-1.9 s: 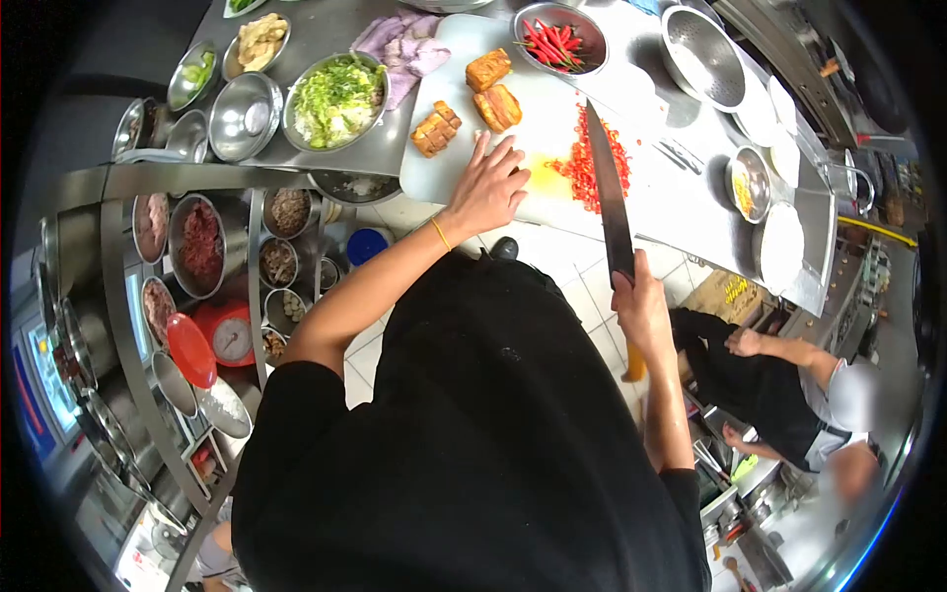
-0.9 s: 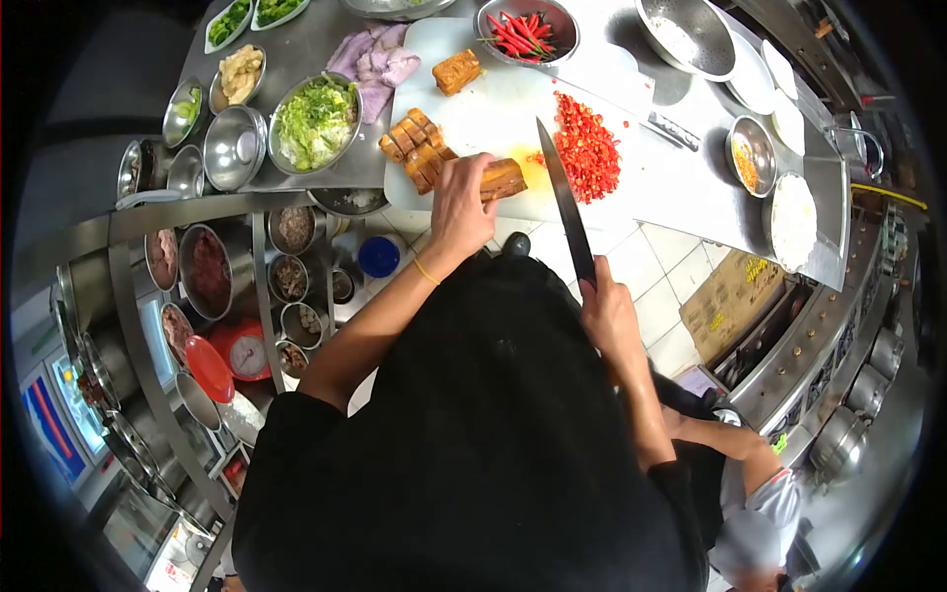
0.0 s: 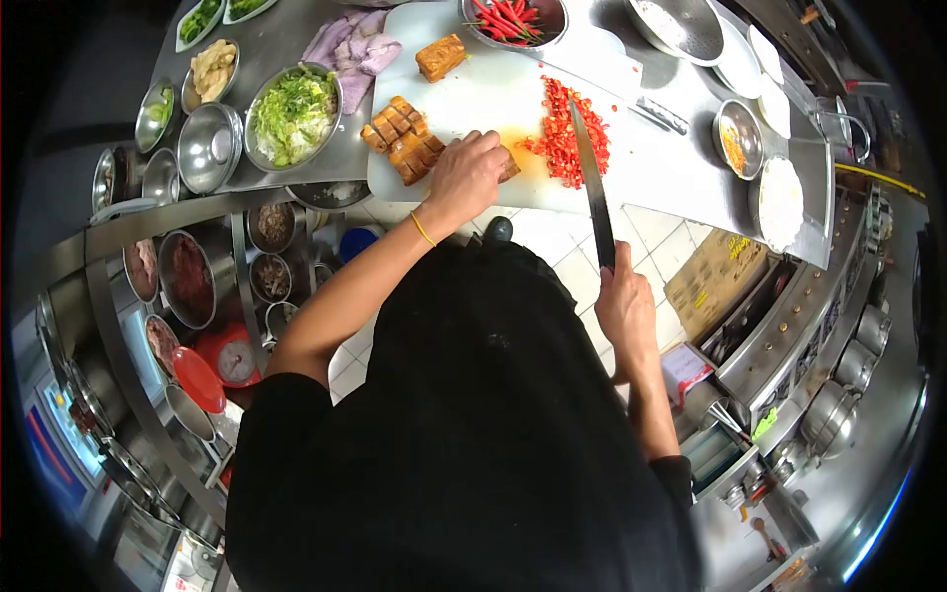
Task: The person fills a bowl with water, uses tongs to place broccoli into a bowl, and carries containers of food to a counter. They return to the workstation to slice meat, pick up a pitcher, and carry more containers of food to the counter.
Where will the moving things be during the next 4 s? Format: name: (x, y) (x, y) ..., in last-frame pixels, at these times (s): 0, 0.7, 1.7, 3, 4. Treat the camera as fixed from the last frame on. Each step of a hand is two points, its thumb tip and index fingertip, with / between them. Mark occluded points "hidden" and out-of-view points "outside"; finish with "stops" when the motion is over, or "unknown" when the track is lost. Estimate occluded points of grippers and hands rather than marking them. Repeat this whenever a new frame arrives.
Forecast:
long knife with yellow handle: (599, 219) (563, 229) (513, 206) (506, 200) (541, 226)
left hand: (501, 165)/(501, 161) (392, 67)/(400, 21) (479, 185)/(474, 151) (475, 190)/(467, 153) (494, 181)/(486, 144)
right hand: (607, 270)/(616, 249) (580, 273)/(587, 251) (541, 256)/(541, 222) (533, 241)/(535, 218) (571, 278)/(569, 250)

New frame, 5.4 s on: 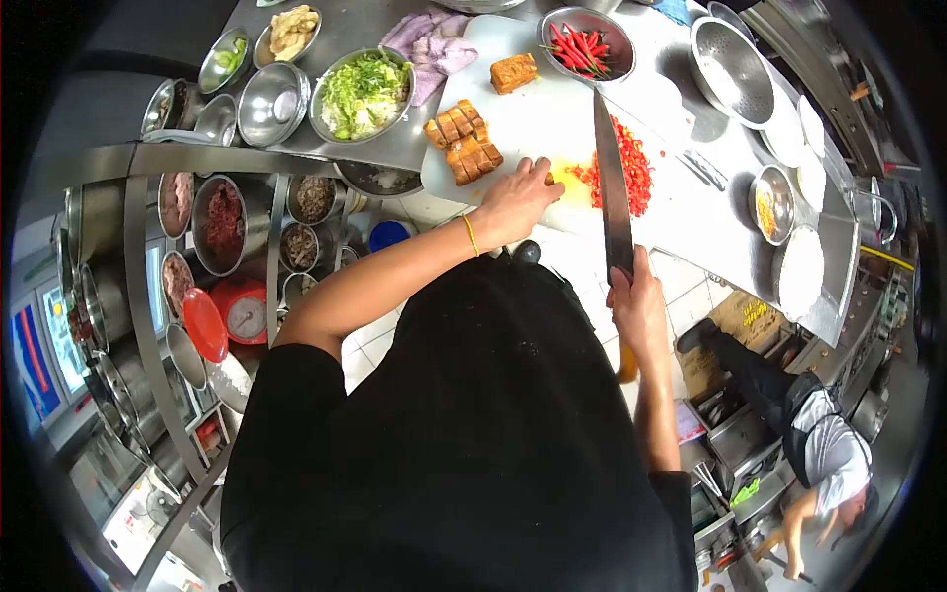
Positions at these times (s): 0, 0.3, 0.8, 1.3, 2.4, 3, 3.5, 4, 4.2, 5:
long knife with yellow handle: (617, 229) (634, 234) (620, 248) (582, 261) (565, 240) (541, 202) (545, 218) (533, 193) (553, 245) (574, 219)
braised pork block: (536, 181) (456, 108) (454, 120) stops
braised pork block: (513, 73) (513, 73) (517, 71) (511, 118) (535, 185) stops
left hand: (519, 207)/(556, 183) (463, 138)/(488, 107) (507, 89)/(509, 43) (507, 116)/(511, 97) (525, 197)/(525, 163) (524, 203)/(526, 167) (517, 204)/(516, 168) (518, 200)/(516, 173) (519, 200)/(518, 167) (538, 205)/(535, 156)
right hand: (621, 268)/(627, 258) (628, 277)/(635, 263) (617, 285)/(625, 267) (586, 297)/(595, 280) (585, 301)/(587, 275) (559, 264)/(565, 240) (570, 278)/(572, 252) (554, 264)/(558, 238) (570, 286)/(572, 257) (593, 262)/(595, 241)

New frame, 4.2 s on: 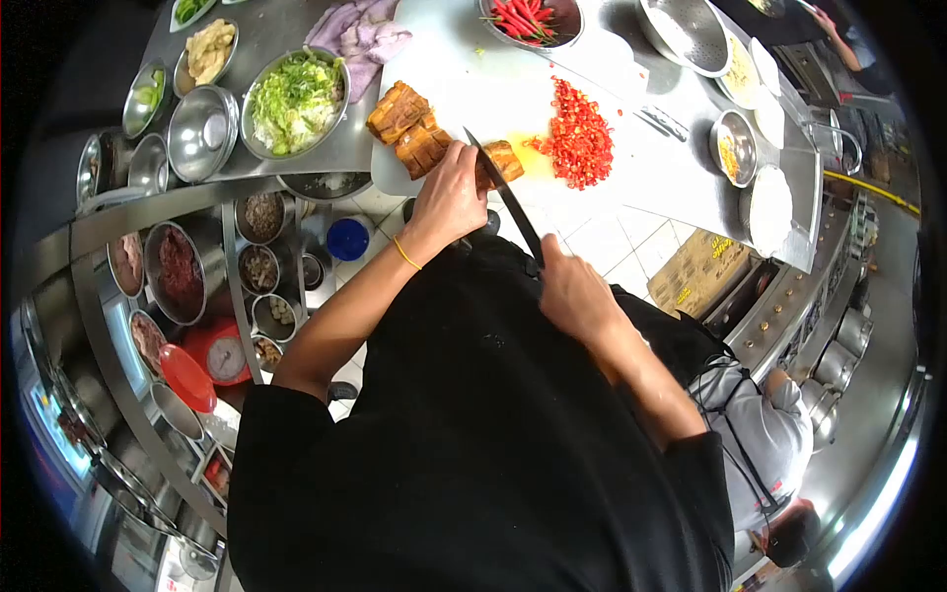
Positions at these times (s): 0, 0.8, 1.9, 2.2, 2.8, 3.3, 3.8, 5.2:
long knife with yellow handle: (527, 231) (542, 198) (543, 187) (648, 125) (633, 109) stops
braised pork block: (496, 164) (498, 163) (495, 164) (503, 166) (487, 165) (487, 165) (487, 165) (425, 146)
left hand: (480, 185)/(474, 151) (501, 187)/(491, 137) (507, 181)/(500, 136) (521, 195)/(530, 148) (405, 239)/(414, 234) (409, 282)/(413, 274) (434, 253)/(432, 223) (412, 168)/(393, 157)
right hand: (549, 267)/(546, 237) (568, 239)/(567, 217) (568, 222)/(568, 200) (660, 171)/(663, 148) unknown

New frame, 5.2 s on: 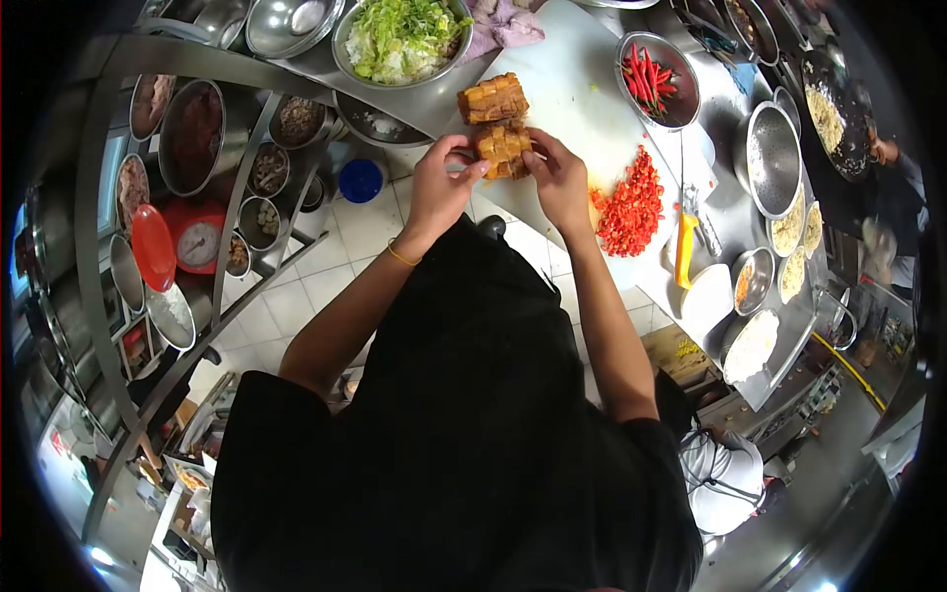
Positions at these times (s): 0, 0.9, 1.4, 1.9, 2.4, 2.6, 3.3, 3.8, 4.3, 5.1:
pre-sliced braised pork block: (496, 108) (511, 106) (728, 316) (725, 306) (699, 327) (649, 357) (340, 496) (331, 517) hidden hidden
braised pork block: (506, 166) (511, 117) (716, 332) (710, 321) (685, 345) (641, 381) (356, 486) (344, 520) hidden hidden
braised pork block: (493, 96) (512, 98) (730, 311) (727, 304) (700, 324) (649, 354) (338, 497) (331, 518) hidden hidden
braised pork block: (502, 145) (507, 103) (722, 324) (713, 316) (687, 340) (641, 374) (353, 488) (342, 519) hidden hidden
white square dish: (707, 297) (707, 297) (707, 297) (707, 297) (696, 344) (646, 378) (346, 503) (336, 520) stops
left hand: (483, 160)/(470, 140) (499, 106)/(495, 98) (719, 329)/(735, 289) (689, 316)/(712, 303) (643, 367)/(648, 342) (605, 385)/(611, 352) (368, 500)/(358, 496) (343, 505)/(339, 494) (354, 365)/(364, 351) (331, 178)/(346, 171)
right hand: (526, 152)/(528, 129) (557, 106)/(546, 88) (723, 342)/(743, 318) (707, 340)/(728, 331) (689, 363)/(696, 344) (654, 395)/(656, 373) (409, 436)/(390, 420) (484, 242)/(477, 218) (436, 254)/(427, 245) (482, 9)/outside

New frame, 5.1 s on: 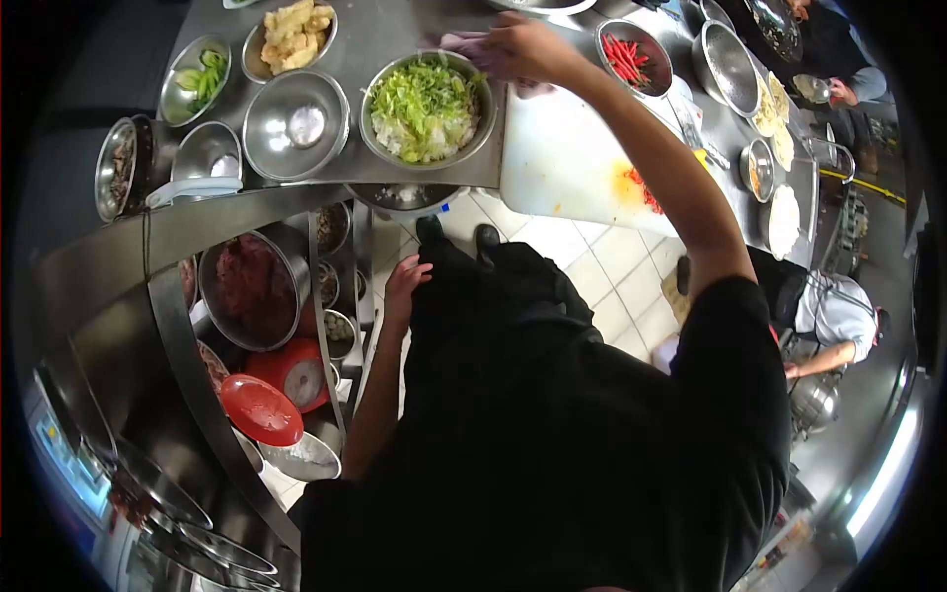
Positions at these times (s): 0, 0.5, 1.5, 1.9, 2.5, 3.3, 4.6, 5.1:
purple cloth: (496, 56) (552, 160) hidden hidden hidden hidden (537, 42) (537, 42)
plastic pitcher with blue lid: (388, 249) (388, 249) (388, 249) (411, 226) (360, 330) stops
left hand: (408, 264)/(412, 250) (414, 256)/(412, 248) (523, 324)/(509, 323) (518, 326)/(507, 323) (523, 331)/(513, 327) (435, 385)/(418, 380) unknown
right hand: (495, 63)/(480, 48) (565, 190)/(547, 178) (441, 214)/(453, 207) (429, 231)/(431, 218) (370, 329)/(364, 330) (556, 324)/(556, 319) unknown

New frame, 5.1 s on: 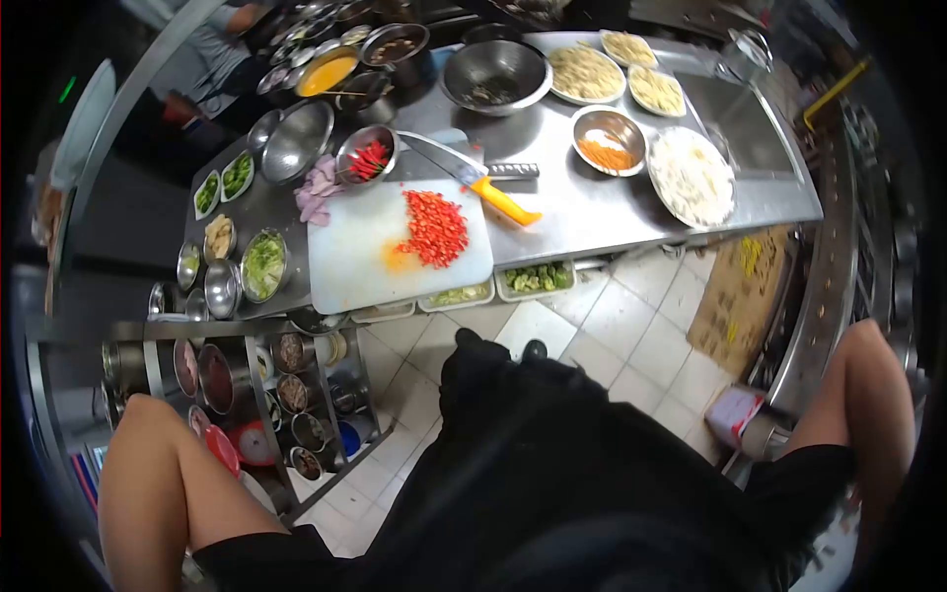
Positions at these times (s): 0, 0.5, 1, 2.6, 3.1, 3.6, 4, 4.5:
large round plate of fried rice: (584, 74) (584, 74) (584, 74) (600, 73) (619, 147) (537, 588) outside outside
square dish of fried rice: (657, 92) (657, 92) (657, 92) (696, 95) (709, 79) (479, 437) outside outside

